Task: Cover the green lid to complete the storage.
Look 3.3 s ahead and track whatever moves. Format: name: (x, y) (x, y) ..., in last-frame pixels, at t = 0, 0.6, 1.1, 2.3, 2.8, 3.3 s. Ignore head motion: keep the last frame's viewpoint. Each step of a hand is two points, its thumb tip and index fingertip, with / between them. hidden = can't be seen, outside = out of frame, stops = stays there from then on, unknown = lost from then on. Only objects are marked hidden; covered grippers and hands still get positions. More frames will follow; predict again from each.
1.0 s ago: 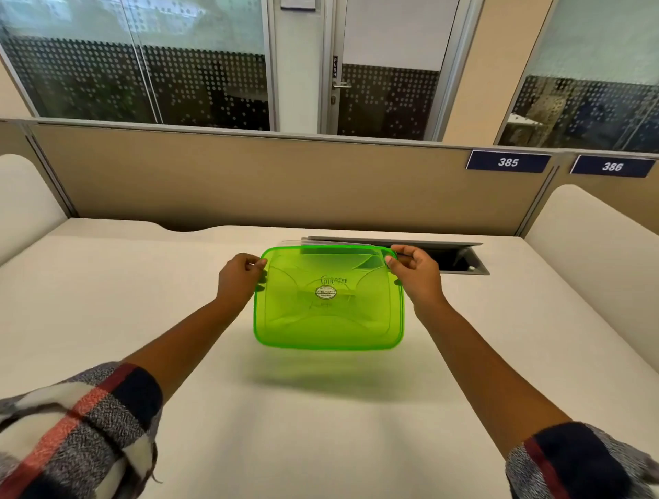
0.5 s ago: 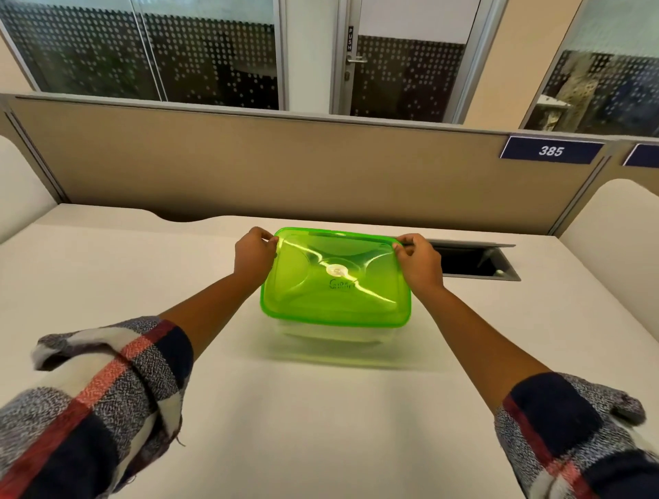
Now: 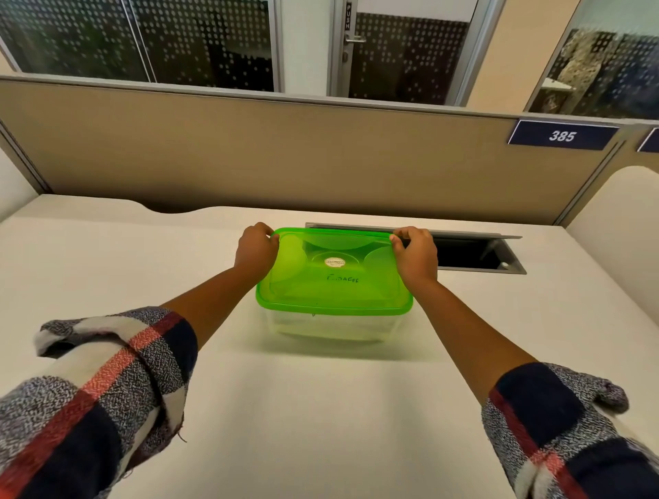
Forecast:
left hand: (274, 233)/(269, 234) (276, 224)/(273, 228) (277, 231)/(278, 229) (282, 221)/(270, 230) (280, 246)/(256, 261) (258, 259)/(253, 270)
right hand: (395, 235)/(397, 235) (398, 231)/(404, 239) (396, 229)/(402, 234) (389, 231)/(395, 256) (393, 245)/(401, 276) (397, 257)/(399, 284)

